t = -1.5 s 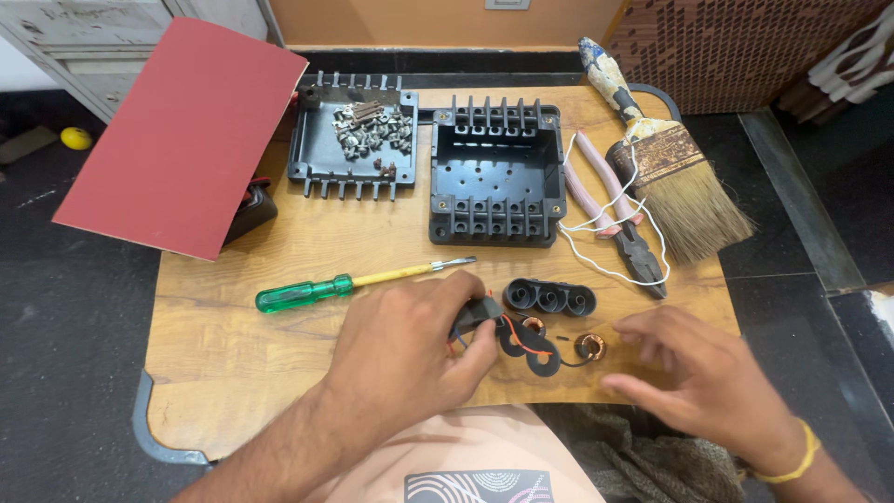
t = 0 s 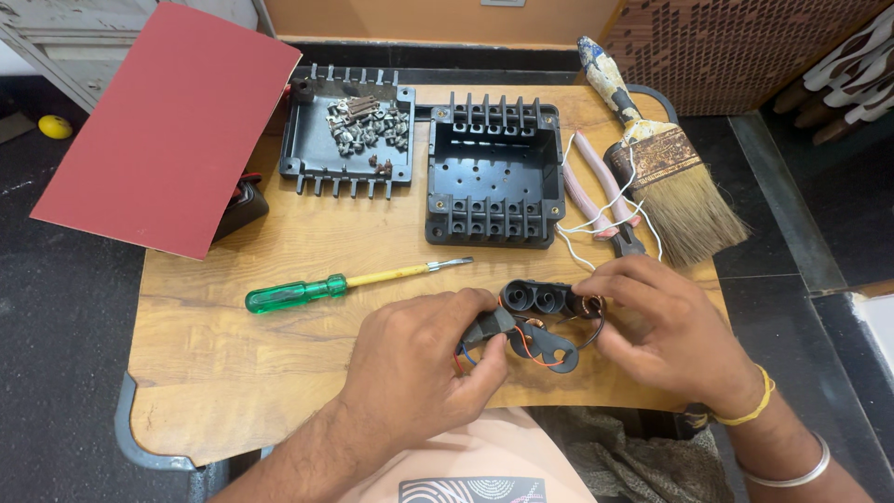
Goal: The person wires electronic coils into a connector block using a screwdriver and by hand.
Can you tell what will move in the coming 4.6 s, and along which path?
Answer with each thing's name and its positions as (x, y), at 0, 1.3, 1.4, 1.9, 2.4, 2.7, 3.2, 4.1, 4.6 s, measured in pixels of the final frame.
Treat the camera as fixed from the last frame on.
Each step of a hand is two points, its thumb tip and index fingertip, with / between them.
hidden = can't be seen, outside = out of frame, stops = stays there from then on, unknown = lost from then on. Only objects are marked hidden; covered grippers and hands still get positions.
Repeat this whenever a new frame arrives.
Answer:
copper ring coil: (591, 303) (592, 330) stops
flat black cover plate with holes: (545, 348) (529, 368) (539, 382) (545, 389) stops
dark grey wired module: (486, 328) hidden hidden hidden hidden hidden (451, 423) stops
left hand: (497, 344)/(491, 307) (539, 425)/(509, 329) (552, 380)/(528, 333) (546, 356)/(522, 324) (544, 356)/(522, 329) (539, 361)/(521, 333) (519, 358)/(501, 330) (512, 345)/(502, 327) (524, 360)/(530, 319)
right hand: (605, 326)/(585, 291) (599, 350)/(598, 314) (600, 349)/(597, 313) (596, 351)/(596, 314) (597, 350)/(596, 314) (594, 348)/(597, 316) (594, 348)/(596, 315) (596, 348)/(599, 315) (599, 343)/(601, 310)

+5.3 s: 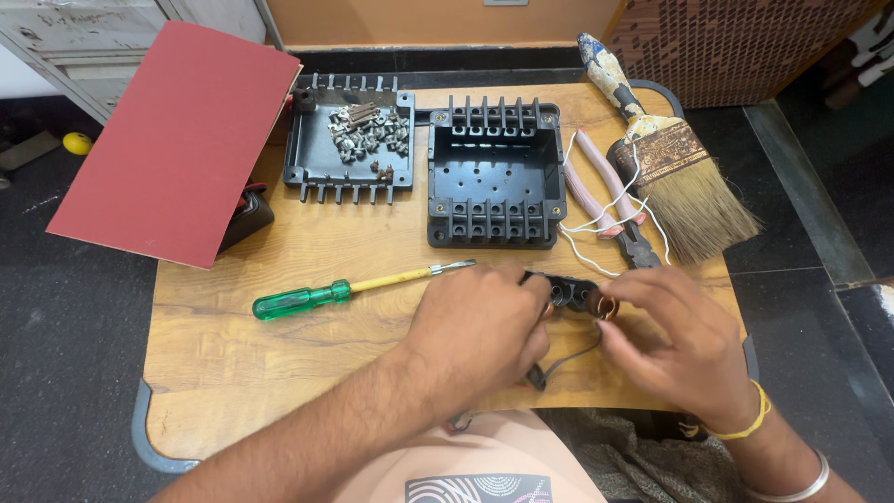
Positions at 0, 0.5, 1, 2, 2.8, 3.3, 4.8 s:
copper ring coil: (603, 305) (604, 284) (596, 287) (589, 294) stops
flat black cover plate with holes: (535, 374) (538, 351) stops
dark grey wired module: (458, 418) (474, 389) stops
left hand: (536, 328)/(524, 308) (544, 301)/(532, 280) (546, 299)/(542, 283) (546, 300)/(547, 288) (550, 302)/(547, 289) (547, 301)/(550, 289) (538, 299)/(517, 264)
right hand: (603, 324)/(609, 290) (605, 304)/(605, 263) (599, 305)/(600, 267) (597, 317)/(585, 275) (597, 305)/(587, 290) (598, 299)/(588, 288) (566, 313)/(572, 258)

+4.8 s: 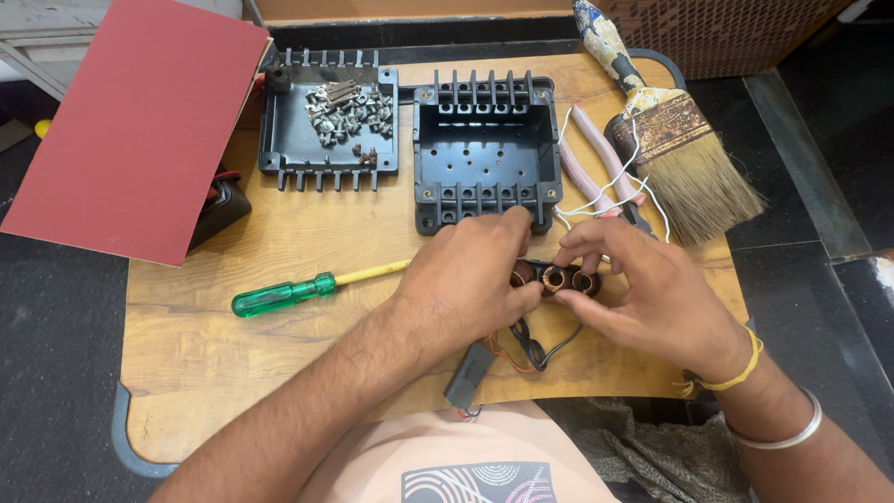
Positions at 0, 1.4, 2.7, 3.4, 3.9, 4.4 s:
left hand: (532, 288)/(510, 251) (531, 285)/(529, 256) (533, 294)/(519, 258) (543, 292)/(523, 272) (531, 294)/(525, 265) (530, 286)/(522, 259)
right hand: (562, 301)/(567, 244) (568, 291)/(561, 259) (573, 290)/(562, 263) (577, 289)/(572, 260) (576, 275)/(596, 249) (570, 277)/(589, 253)

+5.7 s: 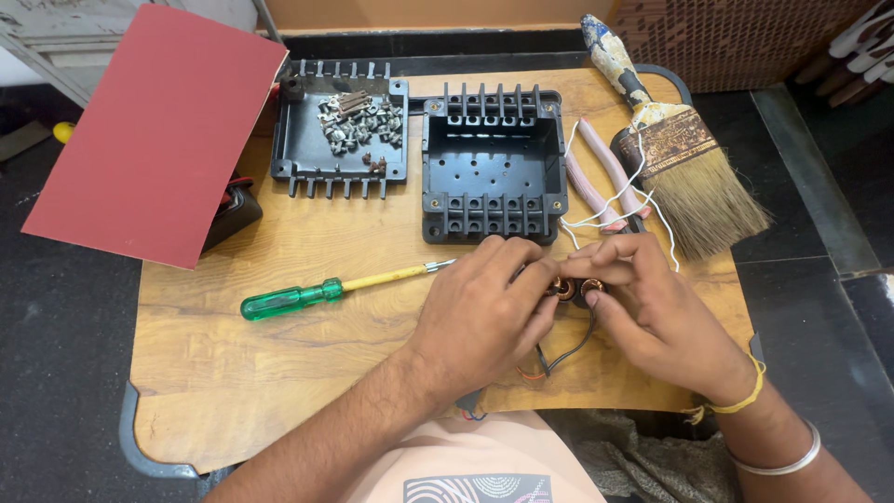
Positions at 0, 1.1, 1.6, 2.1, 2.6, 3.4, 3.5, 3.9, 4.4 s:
left hand: (551, 301)/(545, 274) (541, 306)/(539, 261) (527, 298)/(520, 258) (524, 296)/(522, 258) (535, 299)/(535, 269) (541, 296)/(541, 269) (541, 300)/(539, 272) (541, 300)/(537, 268) (537, 302)/(529, 281)
right hand: (595, 298)/(601, 265) (562, 283)/(591, 247) (566, 285)/(594, 252) (563, 282)/(590, 252) (567, 281)/(592, 249) (569, 273)/(597, 248) (570, 273)/(598, 247) (569, 271)/(599, 249) (561, 274)/(589, 257)

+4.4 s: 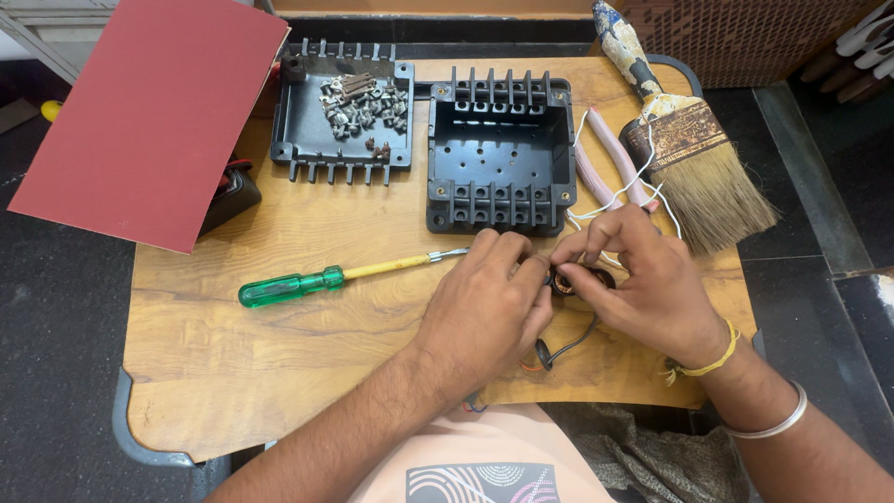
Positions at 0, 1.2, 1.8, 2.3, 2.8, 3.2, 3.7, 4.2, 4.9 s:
green-handled screwdriver: (356, 272) (356, 272) (356, 272) (356, 272) (356, 272) (356, 272) (359, 271) (445, 269) (799, 147)
left hand: (543, 294)/(536, 272) (544, 282)/(533, 271) (545, 285)/(534, 265) (543, 283)/(536, 271) (536, 289)/(524, 285) (536, 292)/(523, 280) (442, 288)/(435, 261) (411, 310)/(429, 269) (555, 245)/(559, 222)
right hand: (567, 266)/(598, 249) (584, 269)/(621, 247) (583, 274)/(622, 253) (580, 278)/(613, 259) (589, 295)/(568, 280) (596, 305)/(574, 277) (677, 255)/(718, 231) (646, 241)/(665, 216) (696, 188)/(691, 176)

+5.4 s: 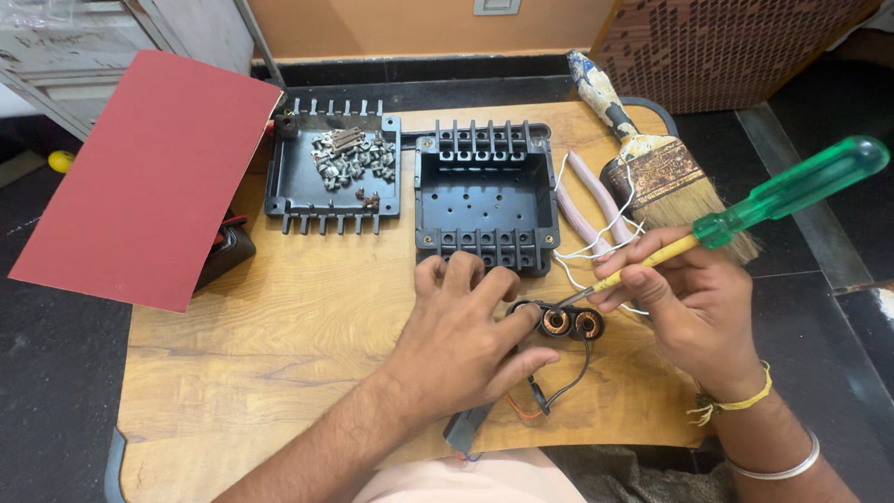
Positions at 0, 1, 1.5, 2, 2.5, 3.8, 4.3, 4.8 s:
green-handled screwdriver: (693, 240) (658, 272) (637, 300) (720, 245) (698, 237) (679, 219) (689, 222) (679, 247)
right hand: (630, 270)/(627, 258) (594, 290)/(600, 277) (574, 313)/(596, 299) (641, 269)/(645, 256) (631, 264)/(635, 252) (629, 244)/(625, 240) (635, 244)/(631, 238) (611, 268)/(613, 260)

